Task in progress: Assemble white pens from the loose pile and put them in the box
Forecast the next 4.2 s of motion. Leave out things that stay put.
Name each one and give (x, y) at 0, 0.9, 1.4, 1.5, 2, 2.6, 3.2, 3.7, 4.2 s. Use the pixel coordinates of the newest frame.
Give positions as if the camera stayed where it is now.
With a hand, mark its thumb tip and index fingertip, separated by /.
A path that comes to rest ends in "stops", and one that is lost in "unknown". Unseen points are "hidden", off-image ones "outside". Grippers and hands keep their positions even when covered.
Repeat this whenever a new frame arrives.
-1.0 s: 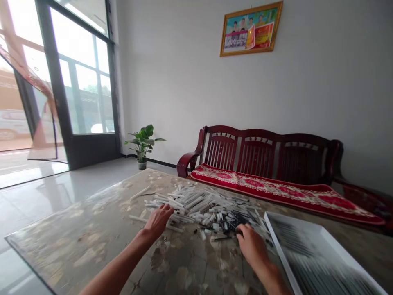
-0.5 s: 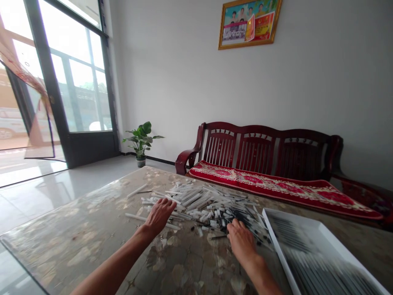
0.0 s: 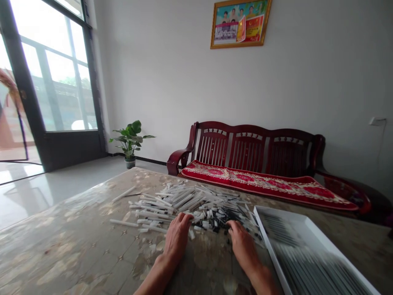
white pen: (192, 223) (198, 224) (207, 230) (203, 224) (201, 224) (208, 229) stops
black pen tip: hidden hidden hidden hidden (238, 236) (223, 227) (222, 228) (221, 231) hidden
left hand: (191, 222)/(194, 220) (193, 226)/(196, 224) (202, 232)/(206, 231) (199, 227)/(203, 226) (199, 227)/(201, 225) (202, 232)/(207, 230) (203, 233)/(208, 232) (203, 233)/(209, 233) (202, 230)/(206, 222)
right hand: (233, 231)/(226, 227) (232, 229)/(222, 226) (228, 227)/(222, 218) (240, 220)/(234, 214) (242, 241)/(237, 240) (222, 226)/(222, 226) (221, 229)/(223, 228) (221, 232)/(220, 230) (220, 228)/(220, 234)

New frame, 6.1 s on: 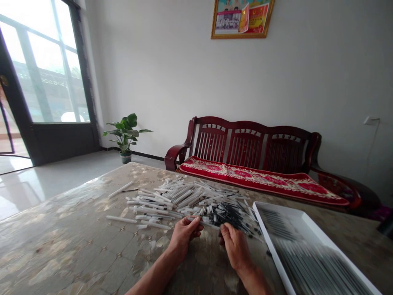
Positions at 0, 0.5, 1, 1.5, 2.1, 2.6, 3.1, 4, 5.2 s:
left hand: (201, 218)/(199, 219) (204, 224)/(201, 221) (180, 211)/(184, 209) (184, 212)/(186, 211) (195, 218)/(196, 217) (197, 221)/(198, 221) (196, 223)/(197, 225) (190, 217)/(189, 210) (186, 214)/(191, 212)
right hand: (220, 224)/(219, 236) (218, 228)/(217, 239) (220, 226)/(218, 236) (220, 226)/(217, 231) (226, 224)/(221, 222) (224, 226)/(219, 224) (219, 233)/(217, 239) unknown

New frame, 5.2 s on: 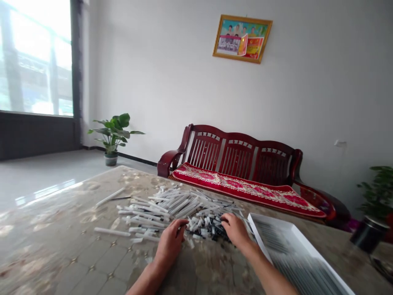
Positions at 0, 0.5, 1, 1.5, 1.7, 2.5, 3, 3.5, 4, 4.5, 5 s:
white pen: hidden hidden (192, 235) (184, 233) (185, 233) (190, 222) (193, 222) (202, 228) (201, 227) (206, 229) (207, 230)
black pen tip: hidden hidden hidden hidden hidden hidden hidden hidden (221, 241) (225, 232) (225, 233)
left hand: (186, 226)/(190, 224) (189, 225)/(192, 224) (196, 227)/(195, 229) (188, 224)/(185, 226) (188, 224)/(185, 226) (192, 217)/(191, 220) (195, 216)/(192, 221) (206, 223)/(203, 226) (203, 225)/(201, 226) (206, 229)/(203, 228) (209, 229)/(204, 229)
right hand: (224, 223)/(220, 220) (212, 212)/(210, 210) (206, 235)/(200, 230) (243, 239)/(239, 234) (244, 239)/(238, 233) (239, 239)/(235, 240) (233, 239)/(227, 242) (229, 238)/(224, 233) (224, 244)/(219, 243) (226, 234)/(225, 231) (226, 235)/(223, 232)

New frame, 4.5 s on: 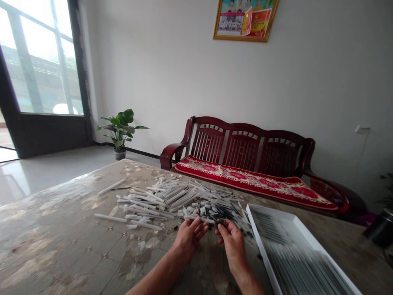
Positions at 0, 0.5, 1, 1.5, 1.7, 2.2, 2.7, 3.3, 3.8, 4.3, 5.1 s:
white pen: (200, 219) (200, 219) (201, 220) (204, 221) (204, 222) (204, 223) (204, 224) (208, 221) (214, 219) (212, 219) (209, 219)
left hand: (200, 218)/(196, 217) (202, 218)/(198, 219) (204, 218)/(198, 220) (206, 219)/(200, 220) (206, 219)/(200, 220) (206, 219)/(200, 221) (206, 220)/(200, 222) (202, 224)/(200, 220) (186, 218)/(186, 216) (188, 213)/(189, 212) (197, 211)/(195, 212)
right hand: (218, 223)/(218, 221) (218, 224)/(216, 222) (217, 224)/(215, 230) (219, 224)/(217, 236) (217, 224)/(216, 234) (218, 224)/(216, 236) (218, 224)/(216, 238) (218, 224)/(215, 233) (222, 223)/(218, 229) (222, 224)/(219, 225) (224, 224)/(220, 223)

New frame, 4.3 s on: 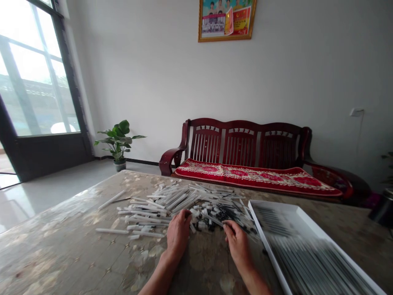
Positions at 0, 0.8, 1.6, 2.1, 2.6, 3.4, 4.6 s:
white pen: (214, 220) (211, 220) (214, 226) (248, 209) (319, 226) hidden hidden
left hand: (189, 216)/(191, 216) (198, 214)/(197, 214) (201, 220)/(199, 220) (194, 216)/(194, 212) (196, 219)/(195, 216) (187, 215)/(188, 211) (178, 219)/(183, 212)
right hand: (224, 224)/(222, 225) (226, 223)/(223, 223) (224, 226)/(224, 233) (246, 220)/(246, 224) (334, 240)/(334, 249) (375, 280)/(372, 287) (231, 221)/(230, 220)

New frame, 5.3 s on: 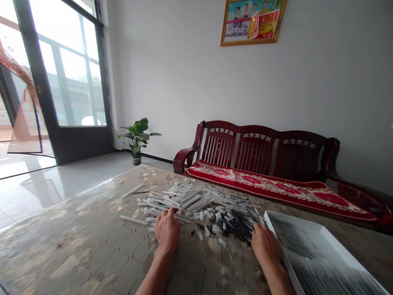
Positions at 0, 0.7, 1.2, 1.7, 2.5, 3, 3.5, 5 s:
white pen barrel: hidden hidden hidden hidden (190, 210) (192, 210) (193, 210) (204, 216)
left hand: (172, 221)/(177, 210) (184, 222)/(186, 219) (189, 222)/(190, 220) (190, 222)/(191, 221) (195, 214)/(198, 211) (187, 205)/(185, 204) (186, 206)/(185, 206) (204, 216)/(203, 214)
right hand: (258, 232)/(253, 229) (254, 226)/(253, 225) (243, 223)/(239, 220) (240, 223)/(237, 223) (240, 226)/(236, 225) (232, 225)/(226, 225) (234, 225)/(229, 226) (233, 235)/(225, 233)

